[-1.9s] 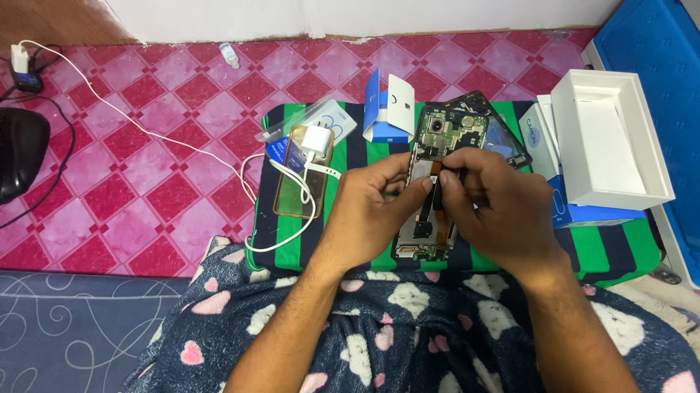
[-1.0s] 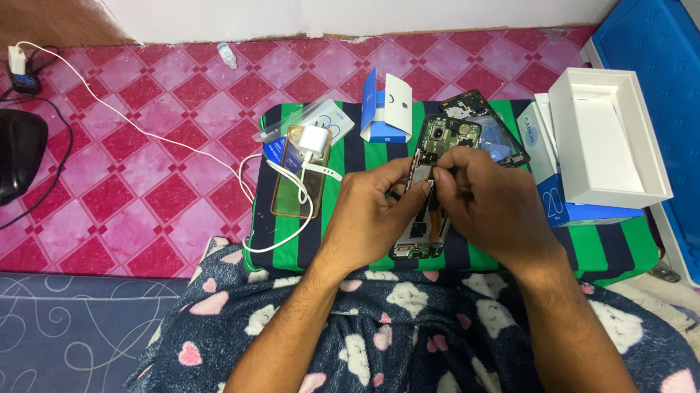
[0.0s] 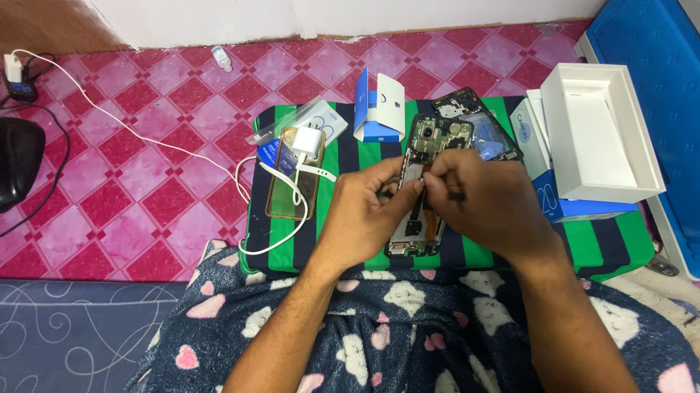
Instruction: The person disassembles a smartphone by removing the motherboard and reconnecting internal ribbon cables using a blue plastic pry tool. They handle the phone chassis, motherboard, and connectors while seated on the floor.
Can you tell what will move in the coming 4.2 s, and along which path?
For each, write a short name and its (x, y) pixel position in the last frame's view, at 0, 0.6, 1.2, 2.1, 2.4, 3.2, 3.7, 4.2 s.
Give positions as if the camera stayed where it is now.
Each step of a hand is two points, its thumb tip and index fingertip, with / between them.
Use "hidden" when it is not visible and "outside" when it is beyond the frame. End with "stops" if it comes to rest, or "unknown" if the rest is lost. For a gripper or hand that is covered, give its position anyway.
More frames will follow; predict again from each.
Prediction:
opened smartphone chassis: (423, 199) (378, 162) (380, 174) (401, 173) (407, 179) (420, 187) stops
green phone motherboard: (440, 136) (369, 107) (366, 119) (399, 119) (406, 125) (423, 132) stops
blue plastic pry tool: hidden (426, 165) (431, 170) (470, 134) (489, 144) (474, 162) (473, 170) (465, 170)
left hand: (417, 188)/(423, 167) (357, 146)/(367, 128) (359, 141)/(375, 144) (392, 154)/(394, 130) (401, 158)/(402, 135) (411, 170)/(409, 153) stops
right hand: (428, 181)/(443, 173) (415, 214)/(421, 210) (431, 179)/(449, 177) (471, 134)/(464, 125) (466, 149)/(475, 140) (456, 160)/(479, 153) (452, 161)/(475, 158) (447, 164)/(467, 161)

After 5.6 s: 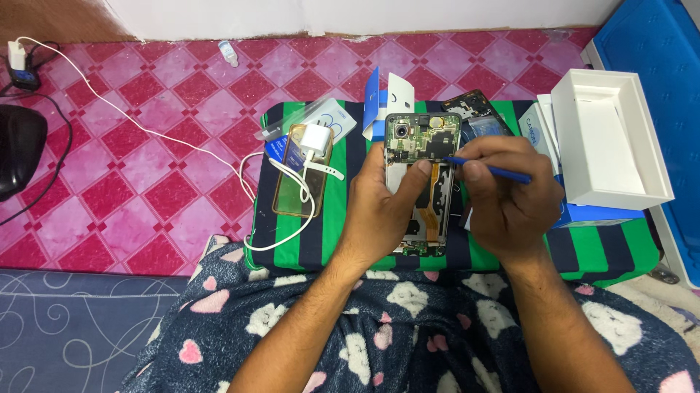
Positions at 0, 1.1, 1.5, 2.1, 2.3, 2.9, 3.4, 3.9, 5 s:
blue plastic pry tool: (489, 169) (478, 165) (481, 163) (488, 162) (487, 163) (482, 160) (488, 168) (504, 156) (465, 175)
right hand: (470, 165)/(489, 159) (463, 156)/(475, 159) (464, 156)/(478, 161) (475, 151)/(484, 159) (473, 152)/(484, 165) (469, 155)/(478, 165) (472, 163)/(485, 169) (489, 157)/(491, 154) (451, 168)/(459, 161)

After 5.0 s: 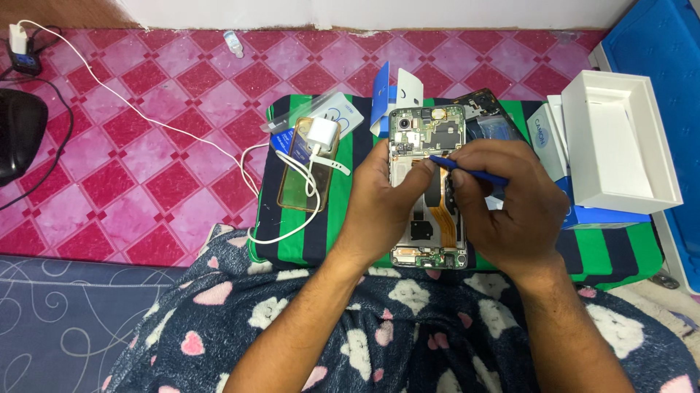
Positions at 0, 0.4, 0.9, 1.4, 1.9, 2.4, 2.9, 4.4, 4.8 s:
opened smartphone chassis: (428, 196) (432, 196) (436, 195) (424, 185) (422, 189) (407, 187) stops
blue plastic pry tool: (470, 171) (471, 168) (463, 175) (430, 163) (430, 169) (421, 170) (418, 169) (435, 185) (425, 174)
left hand: (429, 161)/(433, 147) (430, 165)/(434, 145) (435, 170)/(428, 146) (418, 163)/(423, 139) (420, 169)/(425, 138) (378, 145)/(437, 141) (377, 146)/(446, 148) (377, 143)/(459, 155) (376, 147)/(459, 157)
right hand: (455, 164)/(465, 157) (458, 164)/(470, 156) (450, 172)/(461, 162) (439, 186)/(432, 169) (433, 181)/(442, 180) (417, 185)/(425, 179) (416, 190)/(423, 186) (423, 186)/(441, 180) (418, 188)/(431, 188)

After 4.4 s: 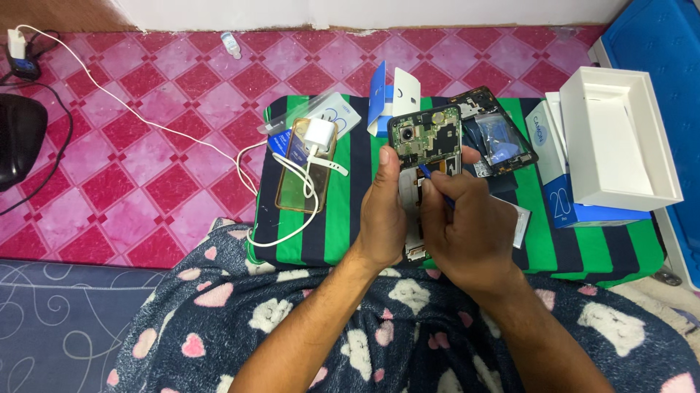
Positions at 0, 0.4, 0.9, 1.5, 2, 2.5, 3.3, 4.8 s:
opened smartphone chassis: (413, 192) (412, 188) (416, 191) (416, 190) (398, 182) (402, 184) (412, 189) (388, 187)
green phone motherboard: (425, 135) (425, 136) (428, 135) (426, 138) (393, 124) (401, 130) (418, 140) (394, 136)
blue plastic pry tool: (435, 186) (426, 174) (443, 188) (454, 190) (486, 152) hidden hidden (435, 203)
left hand: (377, 144)/(459, 155) (376, 148)/(460, 157) (381, 147)/(452, 153) (385, 146)/(435, 137) (353, 128)/(430, 135) (362, 132)/(429, 141) (381, 145)/(438, 155) (357, 133)/(419, 142)
right hand: (424, 187)/(442, 180) (419, 188)/(432, 188) (427, 184)/(446, 179) (434, 182)/(452, 177) (494, 159)/(499, 148) (451, 168)/(455, 156) (461, 159)/(459, 156) (445, 216)/(450, 202)

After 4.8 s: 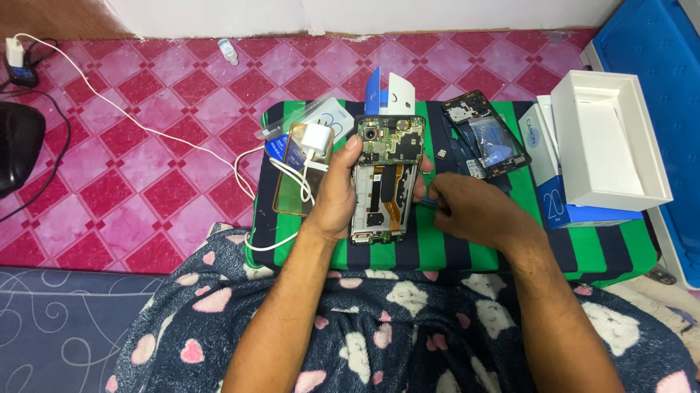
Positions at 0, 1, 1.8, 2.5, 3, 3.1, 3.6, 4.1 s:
opened smartphone chassis: (384, 188) (394, 191) (408, 199) (410, 203) (411, 205) (411, 205) (397, 191) (404, 193)
green phone motherboard: (389, 139) (405, 146) (422, 152) (426, 157) (426, 160) (425, 160) (400, 142) (407, 145)
blue plastic pry tool: (431, 204) (495, 145) (513, 150) (499, 157) (495, 154) (495, 154) hidden hidden
left hand: (353, 136)/(414, 144) (368, 140)/(428, 148) (383, 148)/(438, 154) (393, 151)/(434, 155) (391, 154)/(437, 160) (389, 152)/(436, 160) (363, 138)/(431, 156) (374, 149)/(406, 135)
right hand: (441, 217)/(445, 203) (498, 150)/(492, 143) (513, 146)/(531, 139) (487, 154)/(503, 152) (492, 151)/(498, 150) (498, 148)/(501, 147) (435, 177)/(436, 181) (433, 164)/(443, 161)

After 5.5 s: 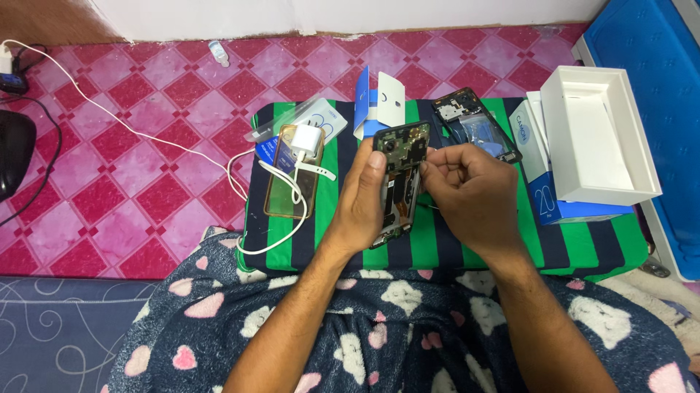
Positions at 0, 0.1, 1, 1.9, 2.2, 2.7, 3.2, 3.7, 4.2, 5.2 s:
opened smartphone chassis: (400, 190) (397, 192) (401, 195) (395, 194) (390, 193) (394, 202) (393, 201) (398, 203) (398, 202) (401, 210)
green phone motherboard: (401, 145) (397, 145) (404, 149) (393, 146) (389, 144) (401, 154) (398, 151) (404, 153) (413, 151) (424, 141)
left hand: (374, 152)/(407, 142) (368, 151)/(405, 140) (376, 154)/(409, 138) (401, 162)/(406, 138) (392, 157)/(404, 143) (399, 192)/(414, 148) (395, 183)/(407, 152) (399, 183)/(410, 155) (397, 189)/(418, 154) (399, 190)/(430, 172)
right hand: (422, 163)/(429, 160) (423, 164)/(429, 163) (436, 158)/(445, 158) (443, 156)/(446, 164) (420, 180)/(446, 140) (419, 180)/(430, 142) (416, 178)/(427, 170) (422, 174)/(435, 173) (436, 167)/(450, 159) (456, 143)/(463, 141)

